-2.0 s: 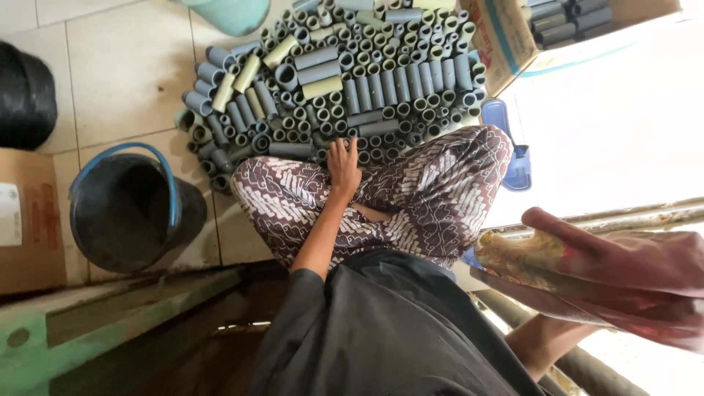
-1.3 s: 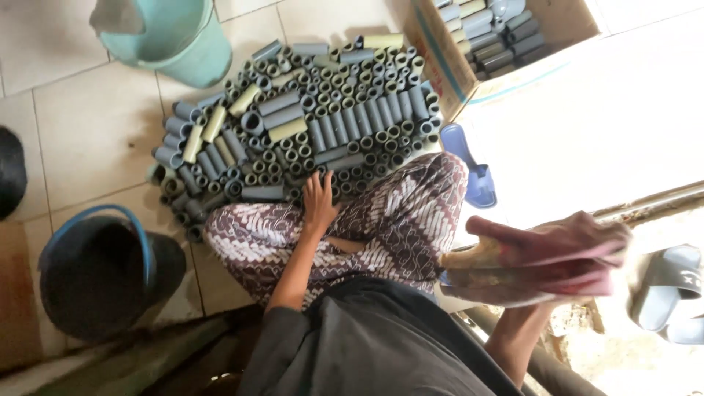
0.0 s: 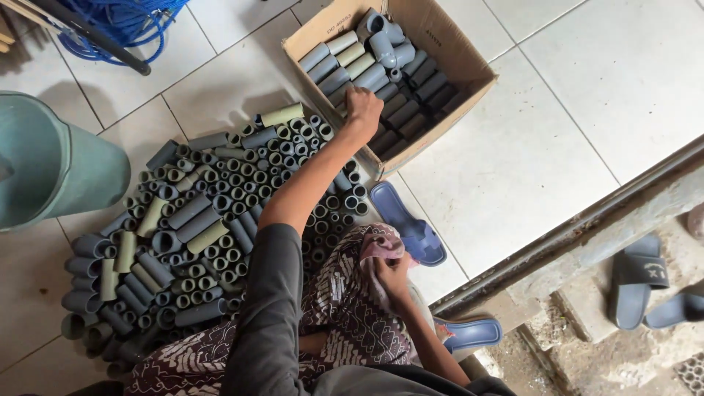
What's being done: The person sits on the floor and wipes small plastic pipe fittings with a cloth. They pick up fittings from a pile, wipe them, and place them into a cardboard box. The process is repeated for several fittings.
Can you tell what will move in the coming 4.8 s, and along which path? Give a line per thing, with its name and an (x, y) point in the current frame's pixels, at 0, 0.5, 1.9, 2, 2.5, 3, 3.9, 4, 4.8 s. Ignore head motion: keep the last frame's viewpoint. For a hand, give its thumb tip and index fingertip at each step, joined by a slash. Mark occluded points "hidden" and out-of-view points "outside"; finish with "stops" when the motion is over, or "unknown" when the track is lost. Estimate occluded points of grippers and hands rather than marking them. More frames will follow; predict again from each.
pink stained cloth: (381, 253) (383, 257) outside outside outside outside outside outside outside
pale green pipe fitting: (349, 105) (340, 227) outside outside outside outside outside outside outside
left hand: (365, 116)/(366, 112) (336, 220)/(335, 199) outside outside outside outside outside outside outside
right hand: (367, 248)/(368, 255) (378, 254)/(384, 255) outside outside outside outside outside outside outside

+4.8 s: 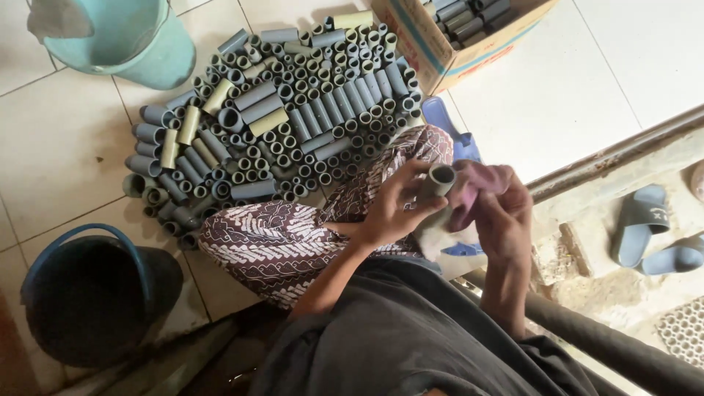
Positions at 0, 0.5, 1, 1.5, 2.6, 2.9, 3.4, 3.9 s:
pink stained cloth: (468, 196) (421, 223) (399, 230) (369, 219) (348, 226) (348, 223) (342, 222) (317, 236)
pale green pipe fitting: (437, 186) (409, 189) (384, 196) (351, 194) (325, 196) (331, 196) (317, 188) (298, 192)
left hand: (445, 204)/(441, 171) (414, 202)/(407, 180) (388, 202)/(379, 179) (355, 198)/(347, 188) (334, 212)/(321, 181) (339, 210)/(330, 188) (333, 205)/(316, 188) (310, 202)/(288, 183)
right hand: (482, 184)/(489, 184) (419, 203)/(422, 194) (393, 203)/(409, 186) (361, 194)/(362, 196) (333, 196)/(334, 188) (339, 190)/(341, 189) (327, 191)/(325, 195) (305, 198)/(305, 201)

